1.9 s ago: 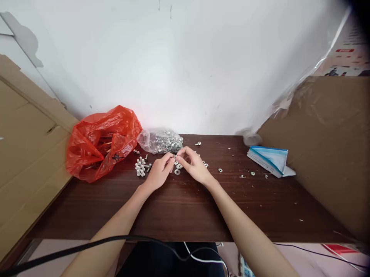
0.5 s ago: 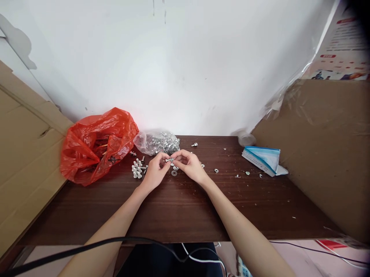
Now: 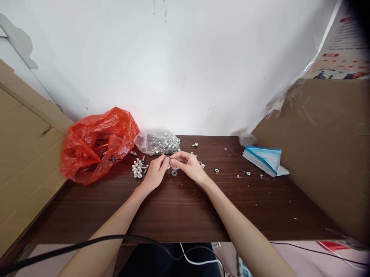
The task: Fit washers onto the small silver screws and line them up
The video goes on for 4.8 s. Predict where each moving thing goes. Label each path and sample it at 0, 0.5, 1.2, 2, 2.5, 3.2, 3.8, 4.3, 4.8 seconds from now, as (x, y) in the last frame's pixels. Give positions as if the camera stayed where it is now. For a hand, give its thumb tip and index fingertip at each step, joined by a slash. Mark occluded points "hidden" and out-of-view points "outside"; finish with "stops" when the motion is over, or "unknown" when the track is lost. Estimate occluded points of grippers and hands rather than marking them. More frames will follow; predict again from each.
left hand: (169, 158)/(167, 167) (171, 161)/(170, 159) (169, 157)/(168, 164) (169, 158)/(169, 162) (170, 162)/(171, 159) (168, 157)/(165, 171) (171, 163)/(172, 161) stops

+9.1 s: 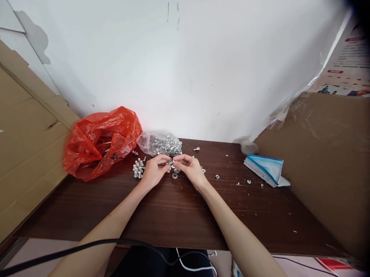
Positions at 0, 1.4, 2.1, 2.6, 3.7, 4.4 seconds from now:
left hand: (172, 165)/(171, 160) (170, 164)/(170, 159) (172, 168)/(173, 168) (172, 168)/(174, 168) (171, 168)/(172, 166) (172, 169)/(173, 169)
right hand: (173, 163)/(174, 160) (173, 162)/(173, 162) (174, 161)/(174, 162) (174, 162)/(176, 158) (173, 167)/(170, 166) (172, 167)/(169, 166)

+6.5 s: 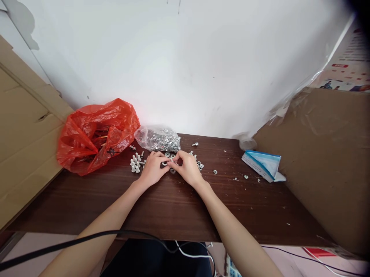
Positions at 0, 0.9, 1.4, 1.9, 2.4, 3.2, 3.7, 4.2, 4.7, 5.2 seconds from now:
right hand: (169, 162)/(175, 164) (172, 156)/(175, 164) (174, 153)/(178, 167) (178, 150)/(178, 165) (173, 154)/(176, 167) (175, 153)/(173, 160) (177, 149)/(169, 159) (181, 147)/(174, 161) (180, 147)/(173, 156) (178, 148)/(173, 164)

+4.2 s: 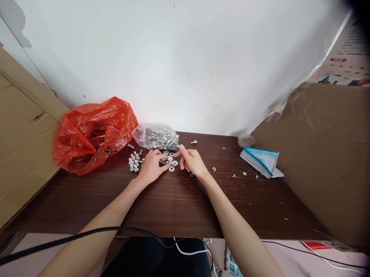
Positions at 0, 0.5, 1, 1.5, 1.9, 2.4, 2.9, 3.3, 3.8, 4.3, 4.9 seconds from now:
right hand: (179, 145)/(173, 159) (178, 144)/(171, 154) (176, 146)/(172, 162) (178, 146)/(175, 164) (178, 147)/(177, 166) (172, 155)/(170, 165) (171, 156)/(170, 165) (171, 156)/(170, 165) (178, 153)/(178, 170) (175, 156)/(172, 165) (172, 158)/(172, 167)

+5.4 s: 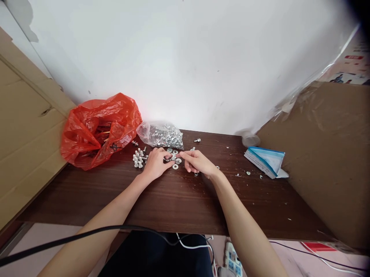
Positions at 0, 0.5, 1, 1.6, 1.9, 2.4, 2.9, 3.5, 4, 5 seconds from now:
small silver screw: (168, 159) (168, 160) (167, 159) (169, 158) (168, 158) (168, 156) (172, 151) (173, 150) (173, 152) (172, 154)
left hand: (174, 161)/(173, 160) (173, 162)/(172, 160) (173, 161)/(172, 160) (172, 161)/(171, 161) (172, 159)/(173, 158) (172, 156)/(176, 152) (170, 149)/(175, 147) (173, 153)/(174, 148) (171, 150)/(174, 149) (171, 149)/(169, 155)
right hand: (179, 153)/(176, 161) (179, 153)/(177, 162) (179, 152)/(176, 157) (175, 158)/(170, 157) (176, 157)/(173, 157) (175, 154)/(176, 155) (175, 151)/(176, 152) (177, 150)/(179, 150) (174, 154)/(173, 156) (171, 158)/(173, 164)

